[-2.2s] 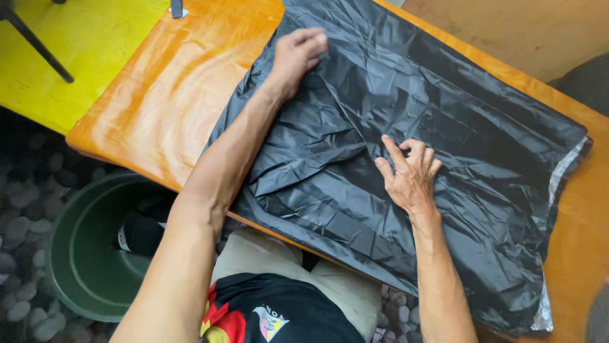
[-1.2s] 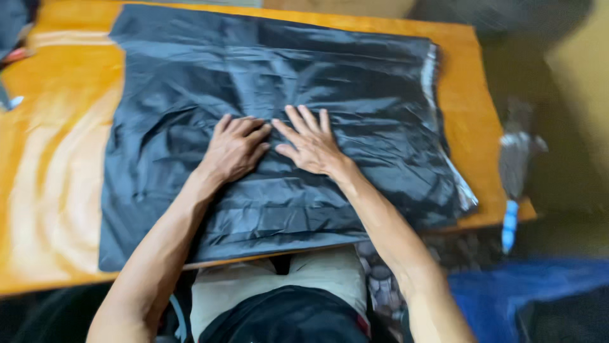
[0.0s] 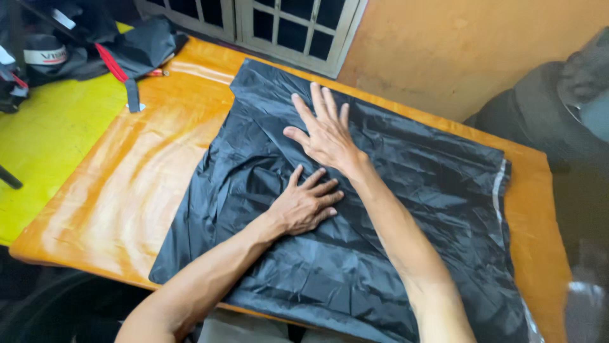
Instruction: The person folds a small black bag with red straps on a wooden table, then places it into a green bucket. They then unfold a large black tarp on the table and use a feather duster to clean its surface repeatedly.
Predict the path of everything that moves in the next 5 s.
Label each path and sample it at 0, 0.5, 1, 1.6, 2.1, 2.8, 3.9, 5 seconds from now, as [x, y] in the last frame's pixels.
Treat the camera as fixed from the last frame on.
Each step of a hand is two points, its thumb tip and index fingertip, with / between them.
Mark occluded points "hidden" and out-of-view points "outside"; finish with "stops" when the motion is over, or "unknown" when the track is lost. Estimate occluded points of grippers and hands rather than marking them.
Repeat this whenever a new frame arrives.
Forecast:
large black tarp: [347, 214] [351, 208] [344, 205] [348, 210] [347, 200] [352, 192] [348, 192] [343, 207]
feather duster with blue handle: [585, 305] [585, 305] [585, 305] [585, 305] [585, 305] [604, 322] [383, 281] [528, 278]
left hand: [337, 217]/[346, 199] [335, 220]/[333, 214] [340, 220]/[349, 202] [338, 218]/[344, 205] [338, 216]/[342, 207] [338, 225]/[357, 206] [392, 195]/[382, 196] [393, 196]/[382, 192]
right hand: [288, 134]/[300, 102] [259, 110]/[269, 88] [347, 132]/[360, 107] [373, 131]/[379, 109] [388, 125]/[389, 107] outside outside outside/[535, 337]

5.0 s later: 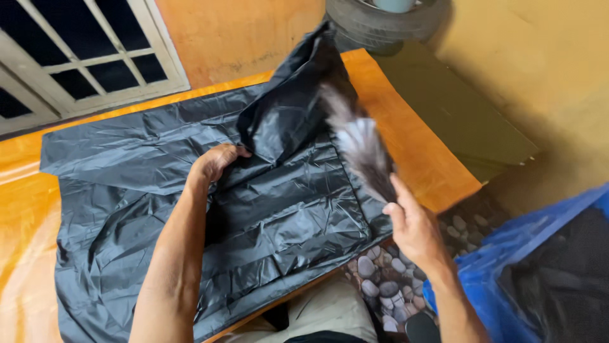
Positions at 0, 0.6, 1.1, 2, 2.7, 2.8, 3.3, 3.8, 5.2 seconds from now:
large black tarp: [224, 195] [224, 194] [222, 206] [226, 187] [243, 181] [250, 180] [241, 177] [245, 189] [237, 192]
feather duster with blue handle: [364, 148] [374, 103] [329, 177] [407, 127] [427, 189] [361, 185] [408, 129] [367, 156] [428, 134]
left hand: [253, 157]/[249, 160] [246, 155]/[258, 158] [240, 127]/[236, 128] [234, 87]/[227, 82] [243, 116]/[248, 97] [250, 125]/[255, 106] [239, 126]/[244, 104] [256, 152]/[262, 128] [267, 192]/[278, 174]
right hand: [392, 211]/[385, 184] [381, 165]/[377, 136] [388, 243]/[367, 217] [399, 178]/[399, 170] [439, 269]/[430, 229] [414, 281]/[393, 239] [430, 207]/[427, 169] [406, 216]/[392, 189] [224, 135]/[232, 82]

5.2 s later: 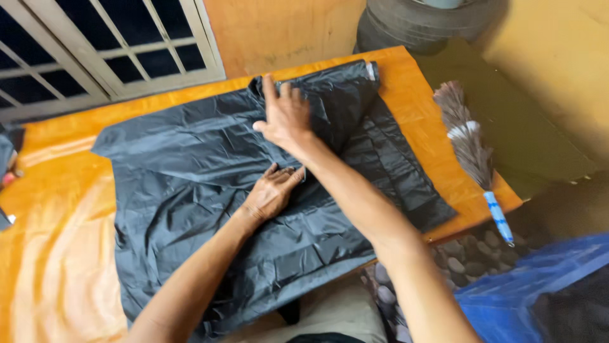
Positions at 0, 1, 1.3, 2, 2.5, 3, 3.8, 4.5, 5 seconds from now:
large black tarp: [266, 186] [263, 176] [262, 182] [264, 191] [252, 190] [256, 192] [253, 191] [247, 191] [244, 175]
left hand: [295, 189]/[308, 172] [300, 184]/[312, 170] [269, 202]/[258, 159] [173, 260]/[138, 245] [133, 259]/[131, 284] [253, 196]/[244, 170] [242, 189]/[232, 165] [247, 191]/[236, 166] [250, 191]/[239, 165]
right hand: [258, 130]/[271, 78] [431, 166]/[463, 158] [427, 150]/[451, 148] [441, 171]/[456, 162] [430, 204]/[442, 188] [376, 191]/[387, 162] [263, 115]/[278, 94] [311, 96]/[332, 78] [302, 151]/[316, 122]

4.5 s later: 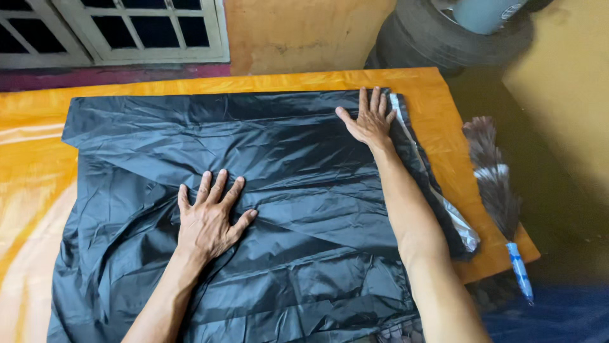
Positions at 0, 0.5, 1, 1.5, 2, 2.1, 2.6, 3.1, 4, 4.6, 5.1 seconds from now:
large black tarp: [252, 214] [253, 200] [276, 216] [282, 225] [281, 234] [282, 235] [283, 231] [263, 253] [269, 247] [249, 228] [278, 229]
feather duster with blue handle: [497, 191] [497, 191] [497, 191] [497, 191] [497, 191] [497, 191] [497, 191] [497, 191] [497, 191] [491, 195] [416, 226]
left hand: [255, 220]/[244, 186] [259, 221]/[248, 186] [268, 227]/[254, 191] [263, 229]/[249, 192] [251, 227]/[237, 192] [255, 229]/[241, 193] [253, 228]/[240, 191] [100, 324]/[61, 297] [195, 218]/[181, 217] [212, 212]/[206, 197] [219, 209]/[220, 203]
right hand: [339, 113]/[364, 95] [324, 181]/[342, 146] [385, 208]/[400, 180] [432, 209]/[435, 182] [410, 245]/[420, 215] [403, 257]/[416, 225] [329, 297]/[336, 251] [328, 301]/[336, 253] [363, 335]/[335, 271] [471, 252]/[494, 239] [474, 338]/outside

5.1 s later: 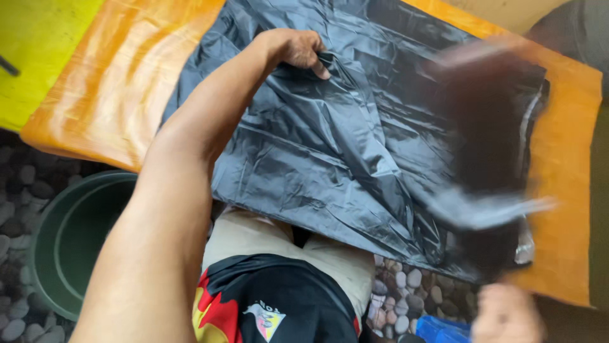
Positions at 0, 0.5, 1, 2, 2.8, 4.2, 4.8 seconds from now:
large black tarp: [362, 129] [371, 125] [361, 131] [355, 119] [365, 128] [355, 120] [338, 120]
feather duster with blue handle: [490, 191] [249, 185] [289, 186] [572, 201] [577, 211] stops
left hand: [325, 83]/[325, 80] [329, 87]/[330, 79] [340, 86]/[332, 80] [298, 104]/[309, 75] [291, 124]/[289, 85] [321, 90]/[313, 76] [321, 100]/[316, 88]
right hand: [499, 294]/[481, 299] [314, 227]/[300, 206] [348, 262]/[337, 233] [545, 252]/[557, 252] [387, 195]/[403, 162] [447, 170]/[484, 155] [431, 101]/[463, 60]

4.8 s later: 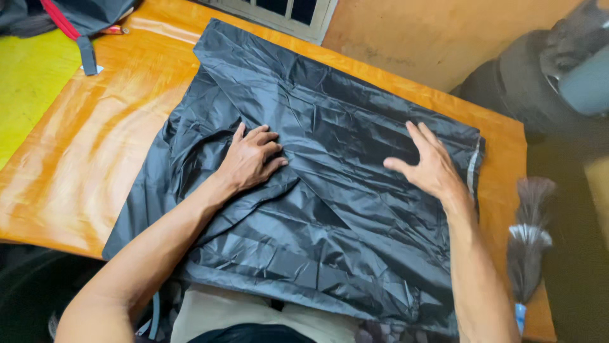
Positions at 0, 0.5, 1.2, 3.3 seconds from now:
large black tarp: [304, 186] [295, 176] [305, 167] [309, 193]
left hand: [287, 168]/[282, 156] [282, 162]/[284, 148] [284, 165]/[289, 149] [317, 226]/[317, 183]
right hand: [387, 167]/[410, 131] [228, 72]/[237, 49] [281, 95]/[290, 65] [363, 128]/[383, 123]

